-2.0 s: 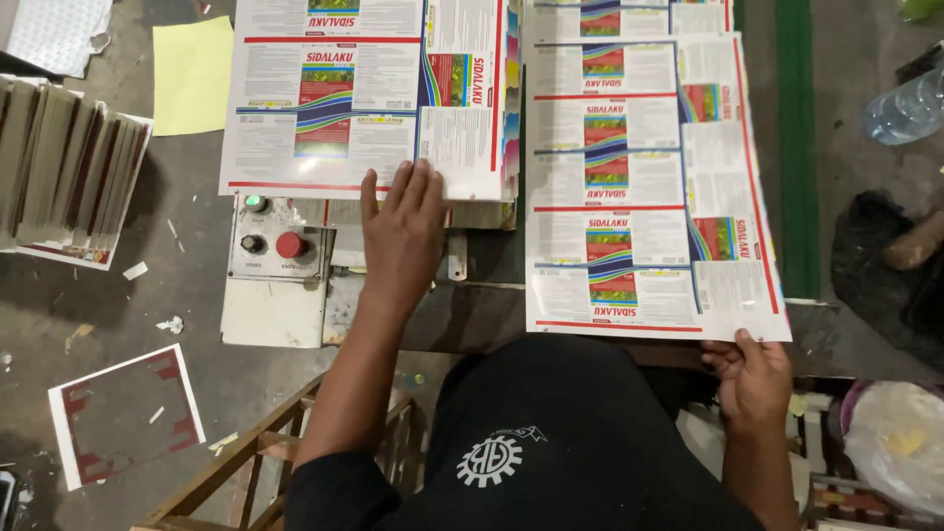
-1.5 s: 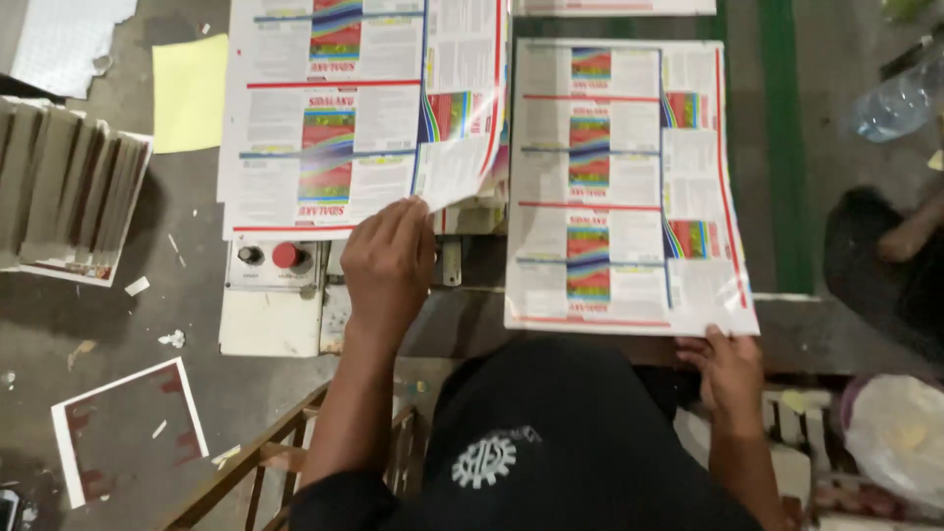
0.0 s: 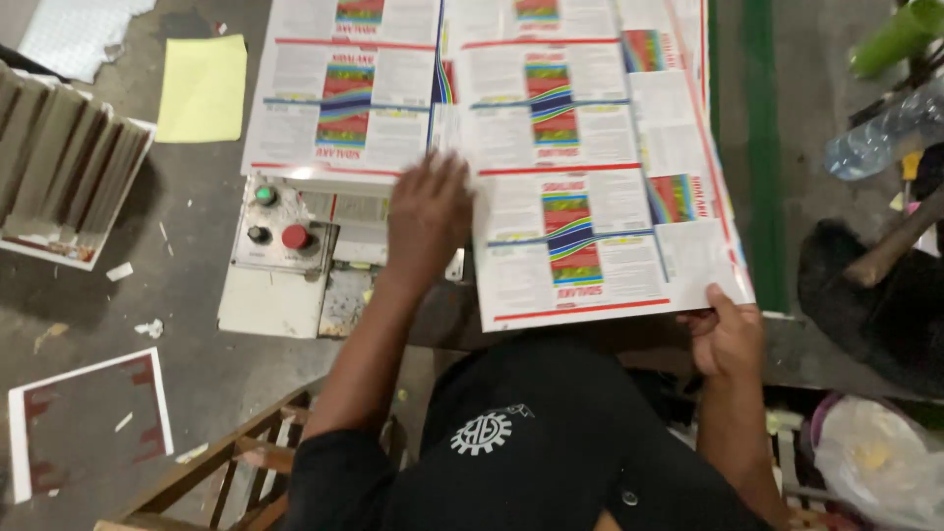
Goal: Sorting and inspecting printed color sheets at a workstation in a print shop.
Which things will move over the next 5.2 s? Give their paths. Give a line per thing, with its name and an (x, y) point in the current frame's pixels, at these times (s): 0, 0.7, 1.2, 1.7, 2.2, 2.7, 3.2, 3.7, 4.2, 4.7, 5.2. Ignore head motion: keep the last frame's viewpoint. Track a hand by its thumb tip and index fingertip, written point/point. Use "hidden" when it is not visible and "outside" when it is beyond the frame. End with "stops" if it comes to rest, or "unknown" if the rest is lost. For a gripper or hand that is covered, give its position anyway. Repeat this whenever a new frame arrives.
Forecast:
printed SIDALAKU label sheet: (593, 148) (623, 189) (622, 128) (622, 128) (622, 128) hidden hidden hidden hidden hidden hidden
printed SIDALAKU label sheet: (369, 52) (395, 88) (397, 65) (448, 98) (475, 89) (611, 122) (644, 135) (646, 35) stops
printed SIDALAKU label sheet: hidden hidden hidden (319, 63) (319, 63) (319, 63) (421, 61) (419, 44) (493, 94) (625, 136) (630, 187)
printed SIDALAKU label sheet: hidden hidden hidden hidden hidden hidden hidden hidden (314, 42) (314, 42) (394, 56)
left hand: (470, 198)/(461, 164) (432, 190)/(433, 176) (425, 197)/(429, 177) (480, 219)/(484, 198) (501, 234)/(507, 209) (556, 266)/(558, 232) (439, 206)/(444, 177) (429, 203)/(439, 176) (590, 284)/(584, 245) (473, 210)/(438, 156) (444, 182)/(441, 172)
right hand: (712, 286)/(710, 269) (707, 320)/(705, 311) (701, 279)/(700, 266) (703, 489)/(648, 442) (704, 279)/(676, 237) (673, 283)/(672, 266) (687, 284)/(689, 273) (671, 253)/(678, 238) (609, 265)/(599, 253) (716, 286)/(720, 272) (701, 324)/(704, 309)

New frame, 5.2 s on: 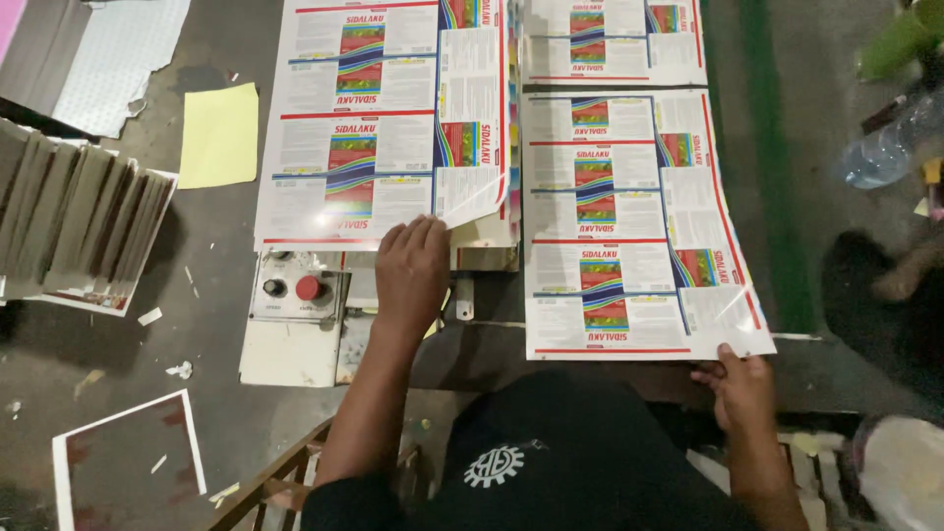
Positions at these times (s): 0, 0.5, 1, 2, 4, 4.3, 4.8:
printed SIDALAKU label sheet: (631, 221) (624, 161) (630, 114) (630, 114) hidden hidden hidden
printed SIDALAKU label sheet: (386, 115) (389, 113) (428, 135) (646, 206) (550, 14) stops
printed SIDALAKU label sheet: hidden hidden (284, 119) (284, 119) (564, 215) (594, 235) (606, 183)
left hand: (444, 229)/(441, 219) (442, 234)/(443, 228) (508, 252)/(508, 237) (461, 256)/(440, 215) (286, 354)/(228, 290) (316, 267)/(297, 233) (278, 231)/(266, 192)
right hand: (722, 346)/(724, 329) (699, 262)/(696, 251) (639, 286)/(635, 266) (745, 334)/(747, 315) (725, 340)/(730, 320) (734, 354)/(739, 334) (710, 317)/(707, 305)

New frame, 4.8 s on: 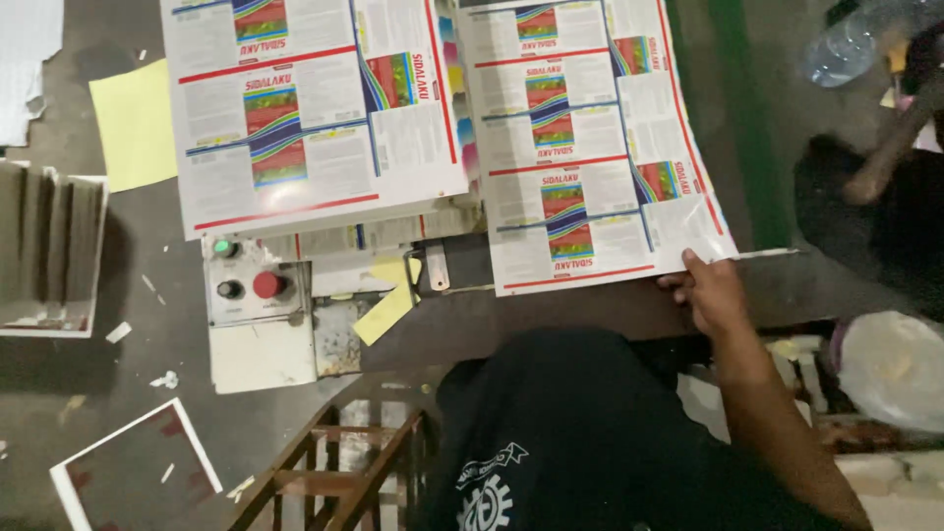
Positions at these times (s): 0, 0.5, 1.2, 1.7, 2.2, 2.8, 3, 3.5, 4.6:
printed SIDALAKU label sheet: (583, 148) (599, 52) hidden hidden hidden hidden hidden hidden hidden
printed SIDALAKU label sheet: (310, 66) (310, 66) (327, 88) (498, 115) (623, 161) (585, 65) (585, 43) outside outside
printed SIDALAKU label sheet: hidden hidden hidden (255, 66) (255, 66) (281, 56) (250, 69) (441, 129) (595, 127)
printed SIDALAKU label sheet: hidden hidden hidden hidden hidden hidden hidden (228, 64) (303, 66)
left hand: (219, 243)/(195, 201) (348, 317)/(179, 63) (418, 252)/(410, 213) (588, 304)/(586, 258) (441, 242)/(403, 190) (398, 219)/(401, 207) (385, 208)/(383, 196) (572, 287)/(571, 256) (405, 220)/(404, 204)
right hand: (695, 255)/(691, 243) (666, 177)/(661, 171) (623, 253)/(615, 241) (603, 240)/(587, 232) (704, 271)/(711, 254) (656, 155)/(655, 148) (657, 158)/(653, 154) (586, 247)/(573, 236) (681, 232)/(678, 221)

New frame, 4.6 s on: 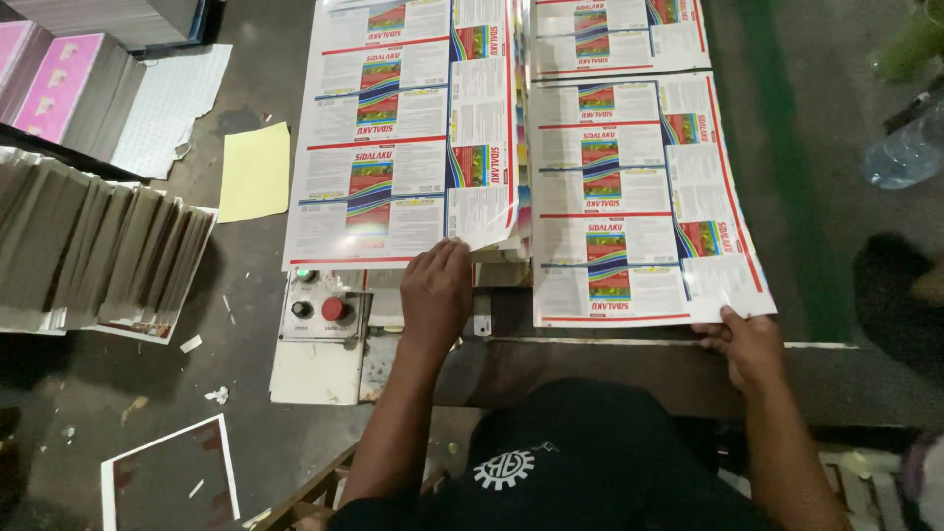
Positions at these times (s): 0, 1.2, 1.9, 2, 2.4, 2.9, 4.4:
printed SIDALAKU label sheet: (637, 199) (607, 29) (607, 29) (607, 29) (607, 29) hidden hidden
printed SIDALAKU label sheet: (406, 133) (599, 202) (637, 226) (630, 213) (622, 164) stops
printed SIDALAKU label sheet: hidden (389, 121) (406, 135) (407, 136) (405, 134) (488, 169) (623, 197)
printed SIDALAKU label sheet: hidden hidden hidden hidden hidden (332, 98) (393, 110)
left hand: (463, 260)/(463, 247) (496, 269)/(477, 233) (457, 241)/(455, 230) (462, 244)/(460, 232) (466, 253)/(464, 237) (605, 317)/(600, 294) (460, 222)/(458, 214)
right hand: (725, 309)/(723, 298) (739, 324)/(733, 315) (757, 356)/(753, 344) (743, 345)/(740, 334) (728, 300)/(722, 292) (624, 312)/(606, 303) (732, 323)/(727, 322)

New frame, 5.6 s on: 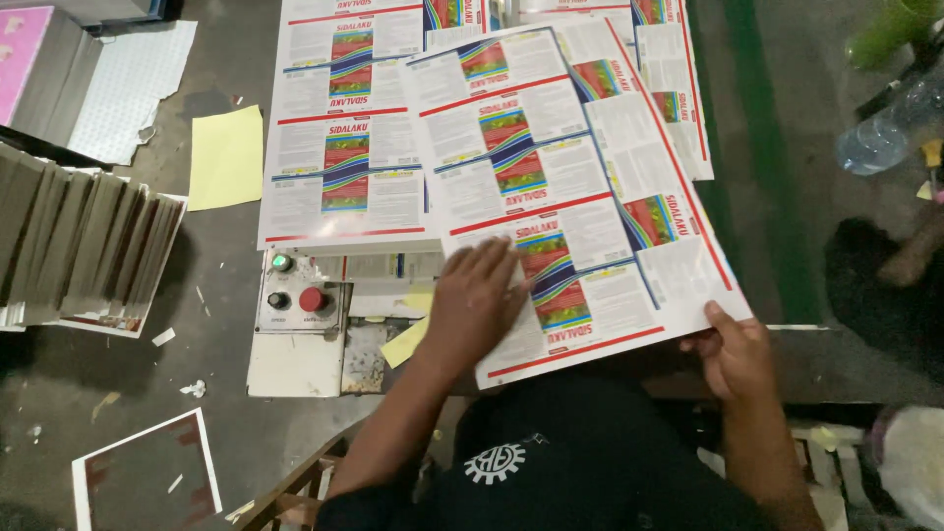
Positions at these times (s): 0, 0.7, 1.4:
printed SIDALAKU label sheet: (561, 199) (635, 222) (612, 142)
printed SIDALAKU label sheet: (361, 106) (383, 115) (399, 126)
left hand: (529, 286)/(514, 251) (455, 237)/(452, 222) (476, 244)/(470, 234)
right hand: (709, 306)/(699, 293) (747, 339)/(740, 329) (708, 288)/(709, 270)

